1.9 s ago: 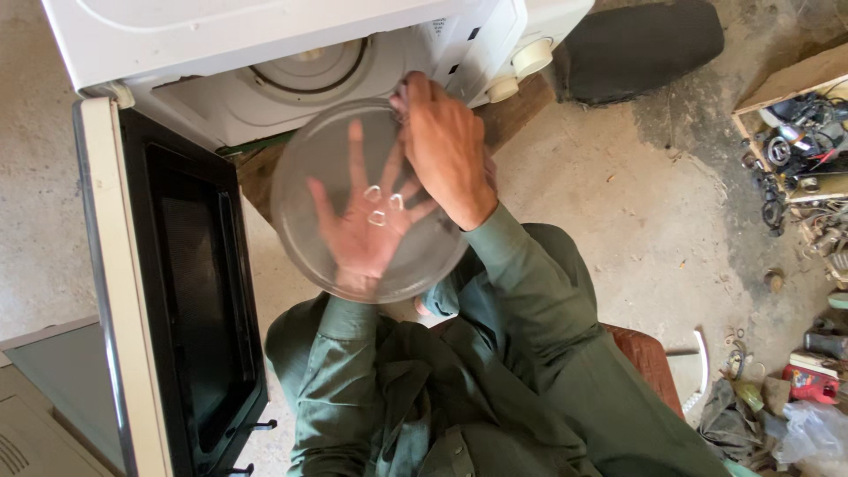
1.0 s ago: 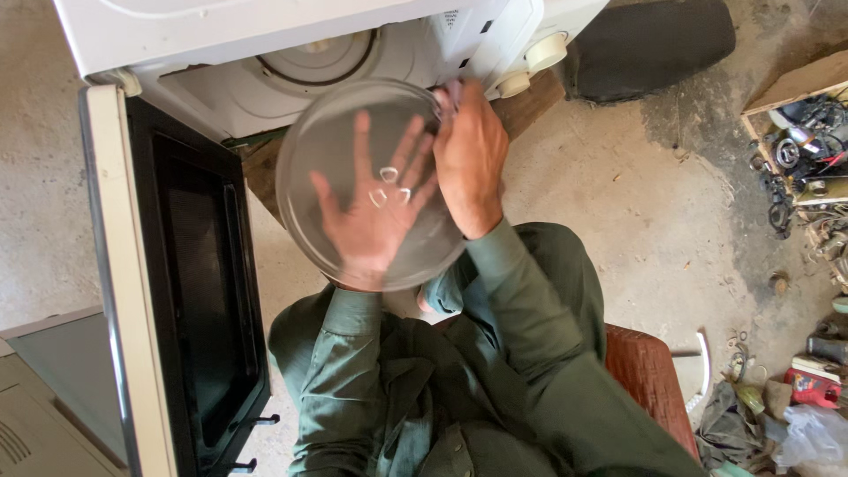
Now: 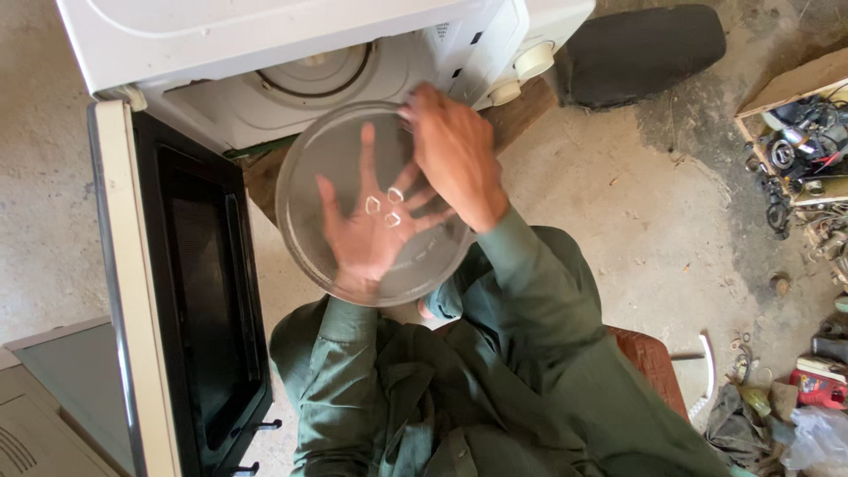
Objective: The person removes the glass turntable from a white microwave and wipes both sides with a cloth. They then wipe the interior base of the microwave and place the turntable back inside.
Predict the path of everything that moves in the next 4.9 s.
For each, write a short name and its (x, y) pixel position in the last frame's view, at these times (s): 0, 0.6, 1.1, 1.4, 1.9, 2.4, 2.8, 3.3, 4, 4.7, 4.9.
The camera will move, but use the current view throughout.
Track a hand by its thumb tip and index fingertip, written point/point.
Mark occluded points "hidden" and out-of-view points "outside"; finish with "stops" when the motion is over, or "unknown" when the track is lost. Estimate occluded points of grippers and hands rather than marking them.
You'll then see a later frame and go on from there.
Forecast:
round glass turntable: (379, 204) (356, 197) (366, 201) (385, 212) (369, 188) (357, 201) (365, 201) (366, 200) (362, 173) (381, 188) (383, 190)
light purple cloth: (416, 109) (443, 168) (440, 152) (403, 110) (450, 127) (407, 114) (430, 127) (449, 178) (451, 166) (455, 144) (450, 118)
left hand: (310, 175)/(367, 128) (285, 182)/(334, 117) (296, 177)/(352, 121) (322, 172)/(387, 131) (297, 180)/(349, 124) (289, 182)/(345, 124) (299, 176)/(360, 121) (296, 166)/(369, 115) (289, 175)/(343, 112) (306, 177)/(370, 123) (311, 175)/(376, 124)
right hand: (412, 111)/(422, 106) (437, 157)/(447, 157) (433, 144)/(447, 144) (411, 119)/(416, 109) (441, 124)/(454, 125) (408, 118)/(419, 112) (427, 135)/(437, 123) (441, 160)/(458, 160) (450, 131)/(453, 142) (445, 130)/(459, 131) (438, 113)/(451, 114)

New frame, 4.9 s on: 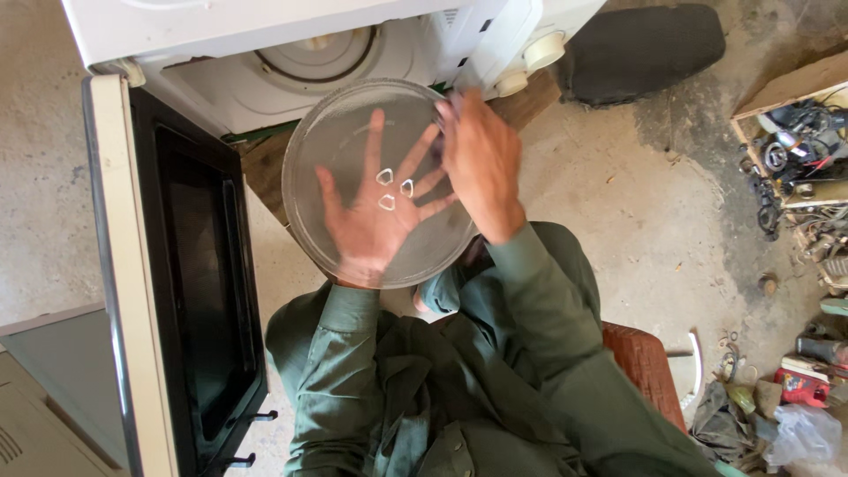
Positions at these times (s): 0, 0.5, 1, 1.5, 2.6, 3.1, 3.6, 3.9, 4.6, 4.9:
round glass turntable: (384, 183) (382, 177) (375, 175) (351, 169) (341, 164) (353, 163) (346, 164) (354, 163) (350, 169) (354, 170)
light purple cloth: (453, 111) (442, 140) (313, 159) (411, 150) (403, 211) (307, 97) (380, 196) (369, 100) (298, 129) (291, 128)
left hand: (311, 166)/(378, 116) (305, 164)/(367, 111) (314, 166)/(367, 114) (273, 163)/(324, 106) (262, 166)/(310, 103) (274, 170)/(324, 116) (263, 168)/(309, 103) (271, 166)/(321, 107) (269, 175)/(334, 117) (269, 169)/(332, 107)
right hand: (441, 106)/(455, 107) (411, 178)/(426, 132) (326, 222)/(308, 201) (419, 191)/(392, 176) (397, 243)/(375, 233) (315, 151)/(295, 131) (380, 225)/(357, 212) (374, 123)/(351, 111) (302, 153)/(271, 144) (303, 154)/(284, 141)

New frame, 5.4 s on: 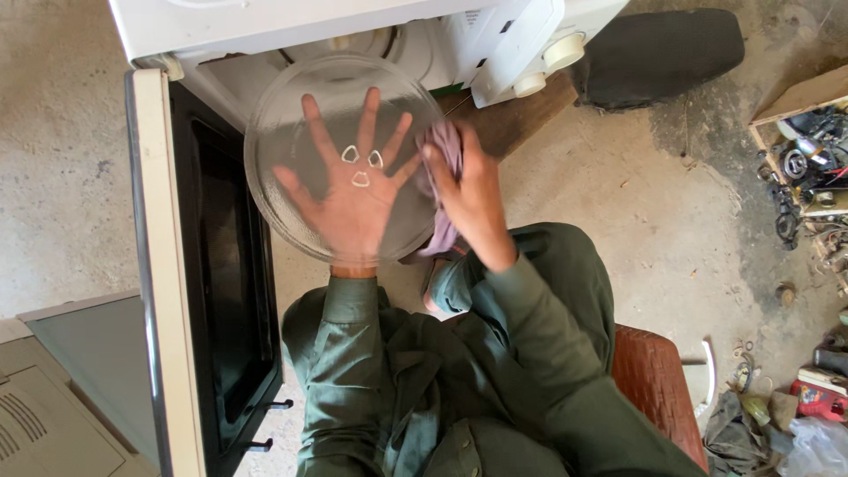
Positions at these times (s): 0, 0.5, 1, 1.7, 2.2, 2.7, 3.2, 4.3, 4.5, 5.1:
round glass turntable: (350, 159) (409, 146) (380, 166) (373, 168) (366, 163) (362, 170) (335, 164) (376, 134) (382, 154) (377, 128)
light purple cloth: (440, 179) (487, 191) (428, 215) (323, 202) (337, 202) (343, 114) (422, 198) (453, 165) (455, 141) (455, 164)
left hand: (268, 175)/(307, 103) (296, 151)/(337, 105) (321, 183)/(384, 149) (301, 178)/(348, 116) (303, 163)/(337, 110) (281, 184)/(330, 122) (259, 189)/(290, 113) (329, 167)/(332, 141) (330, 164)/(336, 148) (329, 162)/(333, 142)
right hand: (427, 147)/(439, 124) (482, 174)/(478, 166) (425, 225)/(434, 231) (316, 227)/(312, 167) (315, 245)/(316, 178) (305, 124)/(310, 73) (420, 152)/(426, 142) (458, 132)/(440, 129) (456, 109)/(438, 112) (461, 126)/(441, 119)

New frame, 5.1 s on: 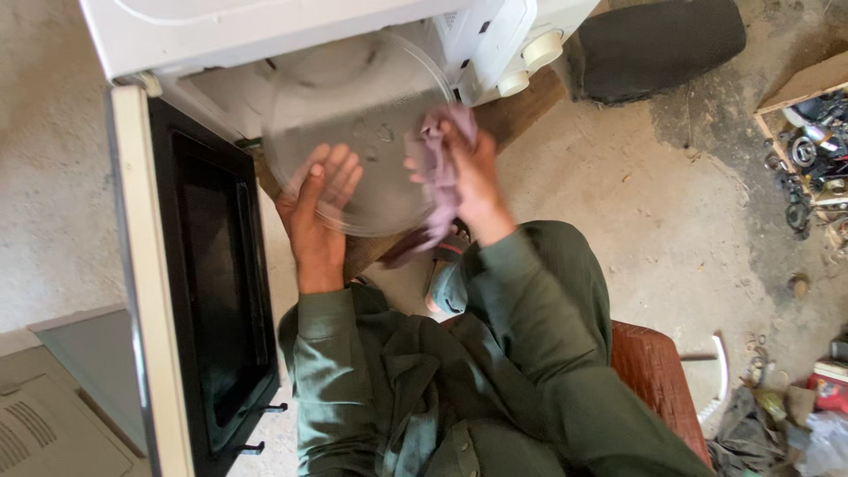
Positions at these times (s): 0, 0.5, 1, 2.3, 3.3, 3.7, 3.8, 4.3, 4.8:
round glass turntable: (363, 134) (359, 138) (376, 149) (369, 134) (362, 129) (360, 132) (359, 130) (366, 134) (360, 124)
light purple cloth: (441, 166) (431, 173) (449, 140) (428, 186) (441, 155) (430, 167) (417, 187) (437, 136) (427, 173)
right hand: (445, 128)/(426, 123) (445, 146)/(428, 138) (449, 112)/(432, 109) (444, 158)/(429, 146) (444, 119)/(425, 114) (441, 143)/(426, 133) (433, 160)/(421, 148) (450, 108)/(428, 105) (442, 145)/(425, 132)

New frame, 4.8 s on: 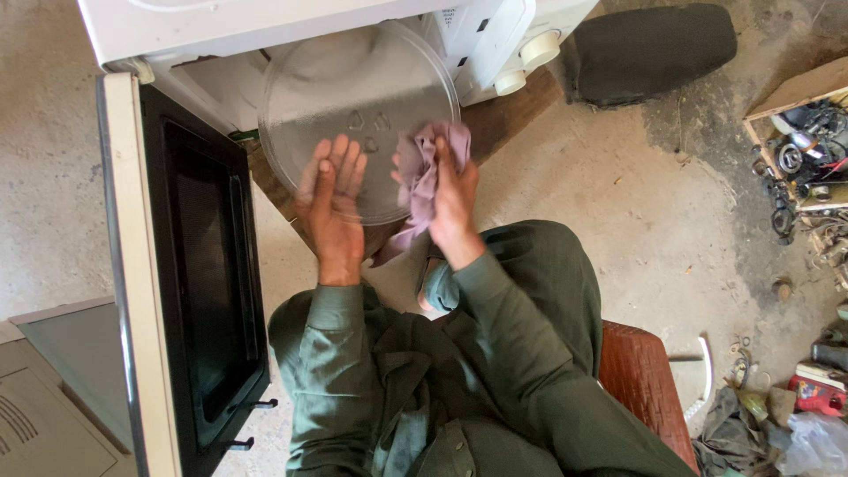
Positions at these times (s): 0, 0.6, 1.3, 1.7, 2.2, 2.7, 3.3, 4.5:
round glass turntable: (360, 122) (366, 133) (374, 146) (363, 124) (372, 143) (376, 136) (349, 123) (375, 142)
light purple cloth: (427, 172) (431, 173) (444, 155) (428, 170) (444, 159) (447, 152) (413, 180) (444, 148)
right hand: (442, 145)/(426, 132) (450, 150)/(433, 137) (455, 128)/(438, 121) (442, 142)/(426, 134) (457, 134)/(442, 125) (453, 121)/(433, 120) (428, 150)/(412, 143) (455, 121)/(437, 116)

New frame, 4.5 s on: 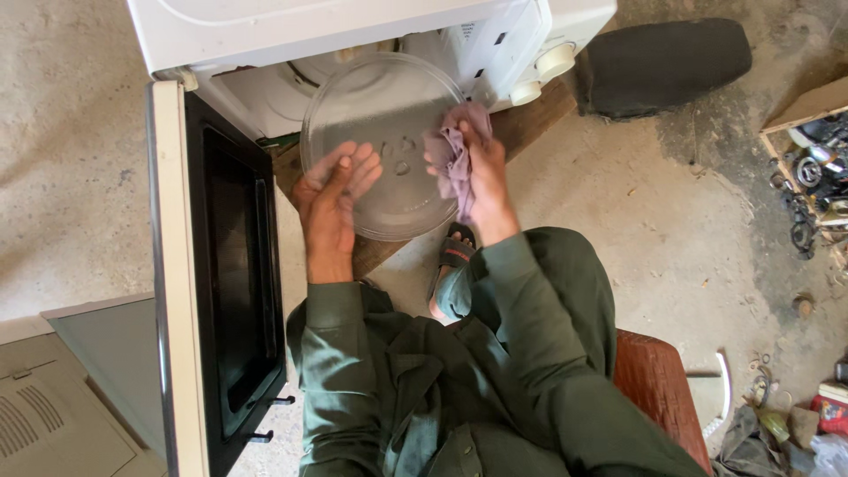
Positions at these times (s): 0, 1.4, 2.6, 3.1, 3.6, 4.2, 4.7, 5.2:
round glass turntable: (391, 146) (397, 144) (387, 133) (366, 167) (370, 170) (362, 168) (362, 171) (367, 174)
light purple cloth: (457, 152) (461, 149) (449, 173) (449, 172) (370, 220) (309, 171) (311, 115) (330, 118)
left hand: (345, 161)/(352, 148) (341, 160)/(351, 149) (300, 177)/(342, 138) (299, 171)/(353, 113) (305, 170)/(357, 117) (308, 167)/(352, 112) (305, 182)/(357, 123) (310, 171)/(365, 120)
right hand: (468, 126)/(451, 122) (466, 122)/(448, 121) (463, 143)/(446, 138) (458, 146)/(455, 158) (358, 265)/(359, 216) (313, 214)/(292, 172) (301, 164)/(295, 115) (313, 159)/(313, 110)

